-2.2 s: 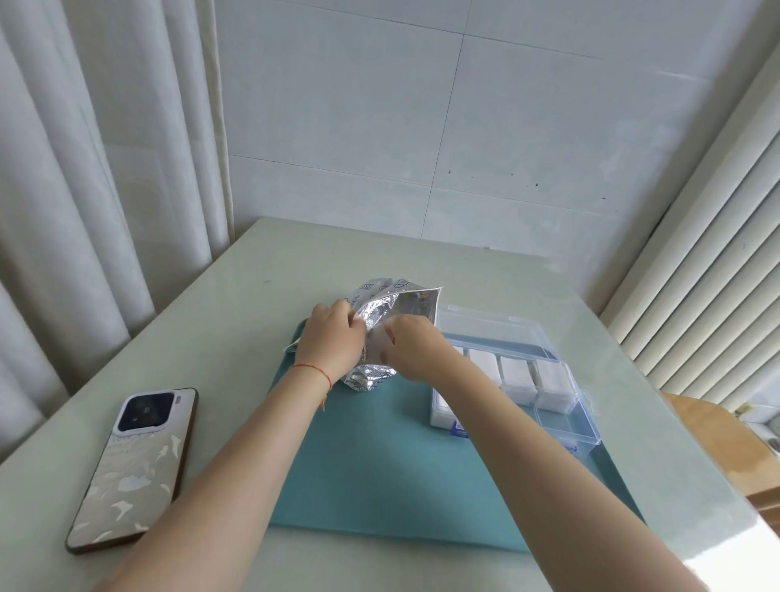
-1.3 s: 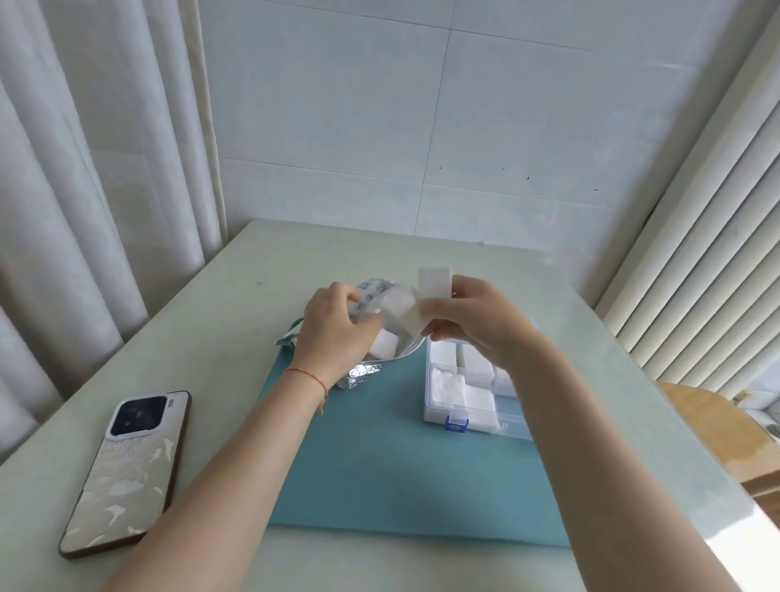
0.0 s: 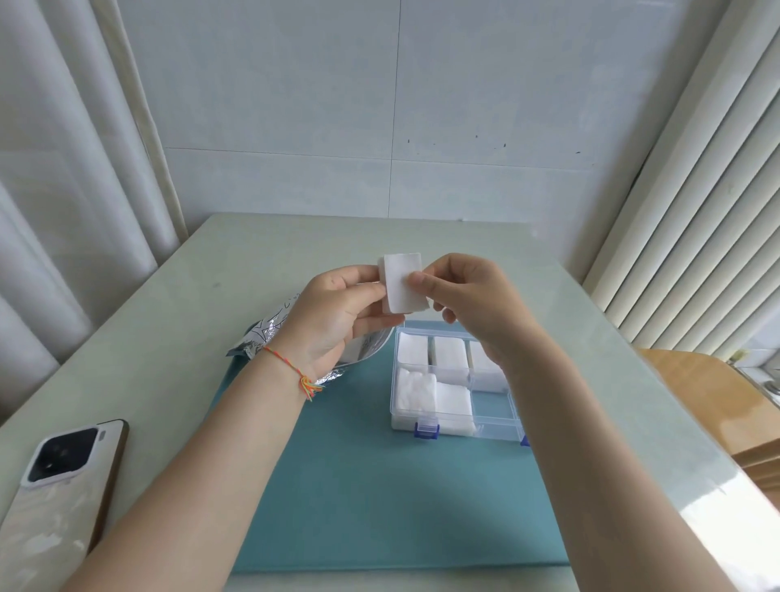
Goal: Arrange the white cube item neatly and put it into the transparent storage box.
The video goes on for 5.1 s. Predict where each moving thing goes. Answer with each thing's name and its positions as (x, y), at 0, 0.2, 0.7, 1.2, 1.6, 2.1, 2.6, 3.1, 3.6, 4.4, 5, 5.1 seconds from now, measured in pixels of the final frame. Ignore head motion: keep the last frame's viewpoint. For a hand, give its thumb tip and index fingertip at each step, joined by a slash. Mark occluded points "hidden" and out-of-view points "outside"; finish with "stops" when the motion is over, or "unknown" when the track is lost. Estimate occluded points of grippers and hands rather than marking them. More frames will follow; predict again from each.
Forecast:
silver foil bag: (274, 334) (274, 334) (274, 334) (274, 334) (274, 334) (274, 334) (274, 334) (274, 334) (333, 319) (351, 326) (300, 316) (300, 316)
white square cotton pads: (403, 283) (404, 284) (405, 286) (426, 306) (464, 357) (455, 393) (454, 405) (457, 396) stops
white square cotton pads: hidden hidden hidden hidden hidden hidden hidden hidden hidden (389, 287) (401, 293) (406, 296)
left hand: (381, 289)/(400, 278) (381, 292)/(399, 280) (380, 291)/(401, 283) (416, 312)/(420, 298) (447, 414)/(443, 353) (447, 429)/(444, 364) (449, 427)/(450, 408) (417, 338)/(411, 340) (314, 315)/(316, 322) (331, 282)/(334, 286) (399, 276)/(405, 285) (399, 278)/(415, 292)
right hand: (410, 275)/(422, 287) (411, 277)/(423, 288) (410, 276)/(424, 288) (432, 304)/(432, 302) (476, 356)/(483, 345) (469, 391)/(459, 387) (463, 392)/(453, 392) (439, 350)/(434, 350) (350, 334)/(356, 342) (399, 292)/(399, 292) (408, 294)/(407, 300) (410, 294)/(408, 309)

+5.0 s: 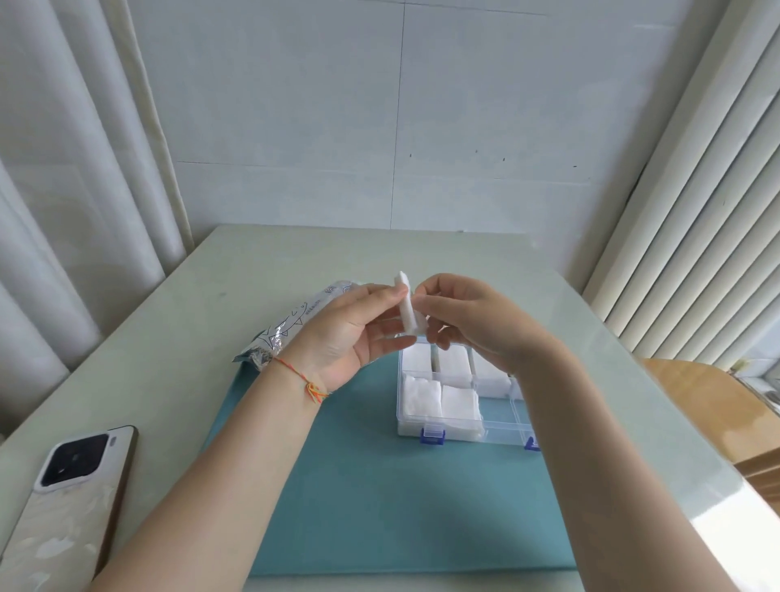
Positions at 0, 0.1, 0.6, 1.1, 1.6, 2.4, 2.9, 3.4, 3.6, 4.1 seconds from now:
white square cotton pads: (406, 303) (410, 305) (402, 314) (400, 317) (404, 321) (486, 344) (509, 376) (458, 396) (457, 401) (461, 408)
left hand: (404, 286)/(410, 294) (404, 288)/(419, 301) (406, 293)/(421, 302) (405, 293)/(425, 303) (416, 298)/(430, 311) (488, 350)/(476, 347) (468, 377)/(477, 385) (433, 383)/(446, 383) (433, 380)/(448, 382) (455, 409)/(453, 405)
right hand: (413, 303)/(412, 310) (414, 303)/(412, 318) (392, 330)/(412, 323) (384, 345)/(415, 329) (385, 344)/(413, 322) (491, 336)/(488, 336) (518, 361)/(513, 365) (473, 380)/(479, 371) (468, 382)/(477, 373) (463, 393)/(487, 389)

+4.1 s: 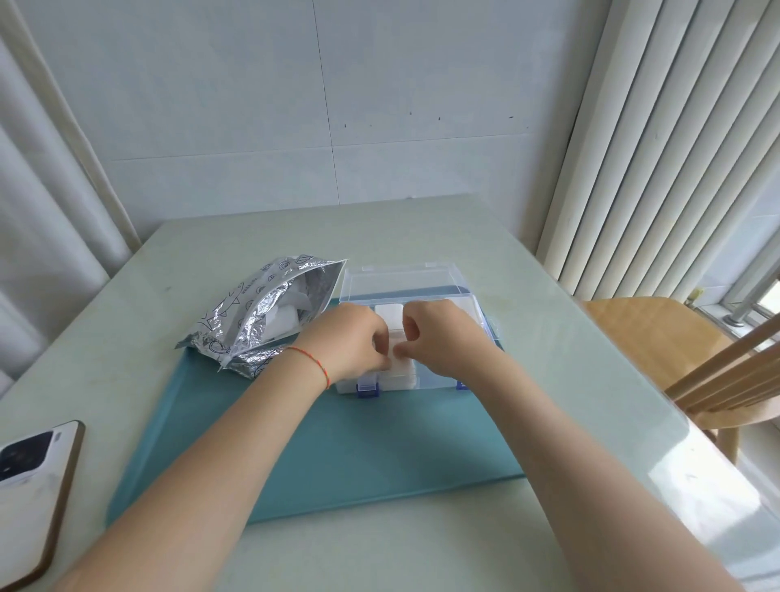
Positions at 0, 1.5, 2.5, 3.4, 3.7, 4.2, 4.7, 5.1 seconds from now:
silver foil bag: (264, 312) (298, 307) (298, 308) (300, 310) (290, 312) (258, 305) stops
white square cotton pads: hidden hidden hidden (276, 291) (299, 277) (324, 253) (312, 264) (316, 272)
left hand: (390, 360)/(386, 357) (231, 279)/(234, 297) (234, 273)/(237, 293) (239, 275)/(248, 287) (229, 245)/(235, 261) (310, 254)/(309, 262) (314, 248)/(306, 268) (315, 252)/(327, 267)
right hand: (398, 345)/(416, 337) (292, 311)/(293, 310) (271, 326)/(287, 322) (287, 279)/(287, 279) (307, 261)/(312, 268) (341, 231)/(352, 231) (306, 277)/(330, 273) (302, 299)/(329, 277)

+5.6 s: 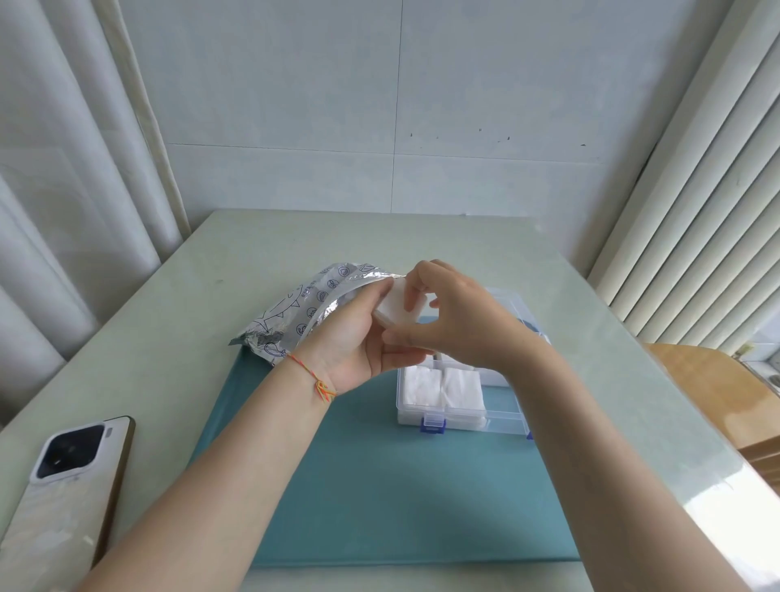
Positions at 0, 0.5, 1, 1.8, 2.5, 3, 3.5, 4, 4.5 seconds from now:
white square cotton pads: (397, 304) (397, 306) (406, 311) (410, 303) (416, 314) (487, 340) (512, 388) (493, 396) (500, 402)
left hand: (395, 279)/(425, 295) (397, 285)/(424, 298) (413, 284)/(429, 298) (430, 323)/(442, 329) (421, 303)/(425, 299) (493, 337)/(485, 342) (472, 376)/(476, 384) (457, 383)/(476, 385) (460, 386)/(473, 392)
right hand: (385, 333)/(411, 305) (389, 338)/(411, 317) (387, 336)/(417, 307) (389, 342)/(398, 276) (439, 299)/(438, 306) (498, 337)/(512, 323) (536, 375)/(515, 374) (516, 376)/(501, 383) (519, 379)/(507, 386)

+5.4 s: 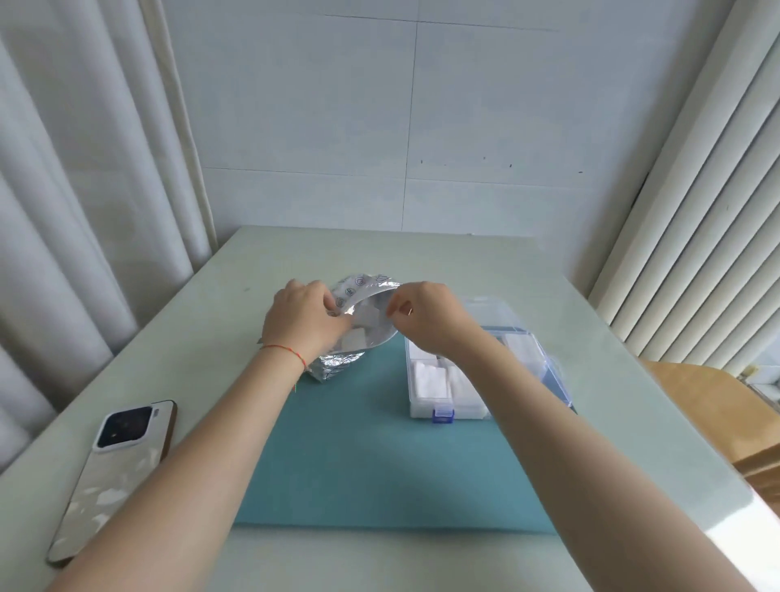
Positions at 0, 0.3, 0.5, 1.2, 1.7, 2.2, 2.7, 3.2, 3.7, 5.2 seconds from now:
silver foil bag: (352, 323) (348, 323) (349, 318) (355, 335) (355, 365) (349, 345) (351, 337) (352, 336) (346, 335) (310, 331)
white square cotton pads: hidden hidden hidden hidden hidden hidden hidden hidden (367, 331) (424, 307)
left hand: (349, 313)/(331, 311) (332, 297)/(318, 313) (316, 288)/(311, 299) (332, 294)/(333, 298) (354, 318)/(344, 319) (331, 287)/(322, 280) (378, 321)/(376, 303) (347, 291)/(353, 308) (326, 294)/(322, 274) (408, 287)/(408, 294)
right hand: (406, 310)/(387, 316) (387, 309)/(373, 305) (391, 303)/(377, 286) (408, 292)/(401, 285) (402, 300)/(387, 296) (422, 306)/(407, 300) (407, 305)/(403, 307) (390, 315)/(383, 315) (369, 343)/(362, 309) (432, 317)/(433, 323)

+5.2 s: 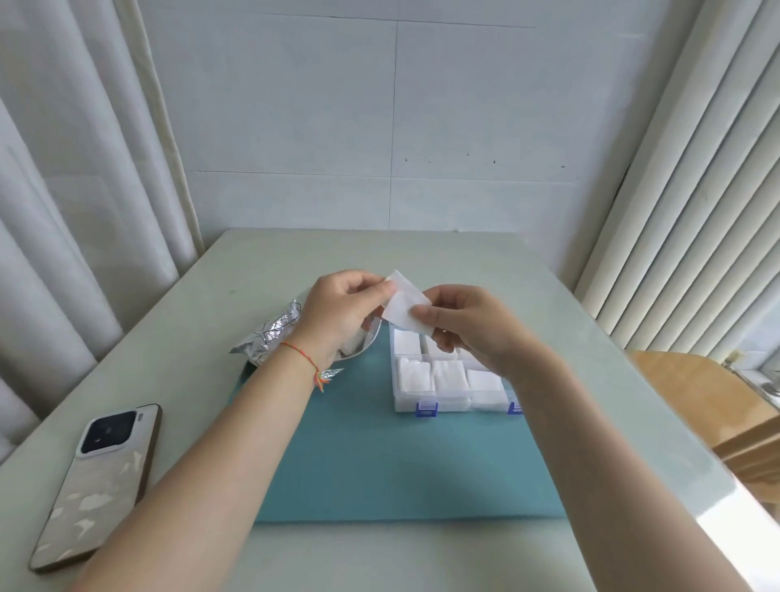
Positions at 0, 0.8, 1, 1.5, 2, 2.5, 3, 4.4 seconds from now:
silver foil bag: (286, 333) (286, 333) (286, 333) (286, 333) (286, 333) (286, 333) (286, 333) (330, 342)
white square cotton pads: (407, 303) (434, 330) (434, 331) (437, 333) (481, 345) (452, 372) (449, 381) hidden
left hand: (390, 283)/(391, 290) (413, 321)/(431, 324) (415, 321)/(435, 328) (423, 324)/(427, 327) (460, 327)/(459, 321) (425, 365)/(434, 367) (446, 383)/(449, 364) (334, 289)/(338, 303)
right hand: (415, 312)/(416, 318) (442, 325)/(454, 335) (442, 328)/(454, 336) (443, 331)/(454, 331) (498, 344)/(493, 339) (465, 368)/(460, 366) (457, 375)/(454, 372) (352, 334)/(358, 332)

